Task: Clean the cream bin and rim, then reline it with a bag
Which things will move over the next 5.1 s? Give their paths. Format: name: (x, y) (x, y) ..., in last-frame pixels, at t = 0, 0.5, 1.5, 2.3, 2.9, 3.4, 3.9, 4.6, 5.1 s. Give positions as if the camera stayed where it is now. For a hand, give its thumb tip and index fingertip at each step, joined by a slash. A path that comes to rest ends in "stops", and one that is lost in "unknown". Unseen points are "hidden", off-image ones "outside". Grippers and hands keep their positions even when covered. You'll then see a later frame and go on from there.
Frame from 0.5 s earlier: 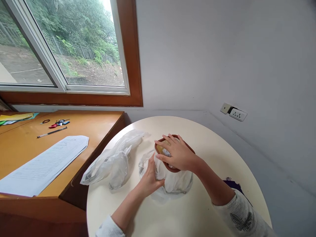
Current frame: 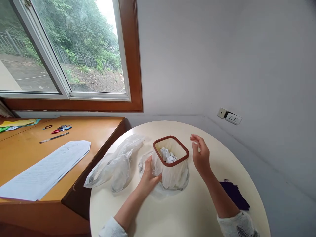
cream bin with brown rim and white liner: (170, 163) (165, 159) (157, 149) (158, 146) (156, 145) stops
purple cloth: (235, 196) (235, 196) (235, 196) (235, 196) (235, 196) (235, 196) (210, 194) (151, 175) (151, 179)
left hand: (161, 174)/(156, 155) (150, 166)/(148, 160) (150, 164)/(148, 159) (153, 165)/(153, 159) (157, 169)/(159, 160) (154, 171)/(156, 171) (152, 172)/(153, 174) (141, 168)/(144, 168) (156, 194)/(160, 195)
right hand: (194, 144)/(192, 136) (176, 172)/(176, 162) (167, 166)/(166, 158) (168, 165)/(166, 155) (167, 160)/(165, 150) (202, 185)/(197, 174) (204, 204)/(204, 191) (147, 188)/(144, 176) (190, 205)/(183, 190)

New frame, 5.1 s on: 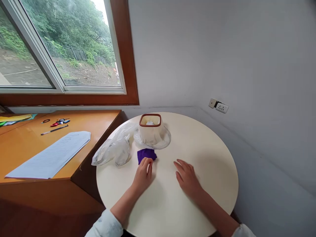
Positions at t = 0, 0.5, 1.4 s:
left hand: (151, 164)/(154, 165) (163, 190)/(168, 173) (165, 193)/(169, 173)
right hand: (179, 172)/(174, 163) (184, 184)/(182, 169) unknown

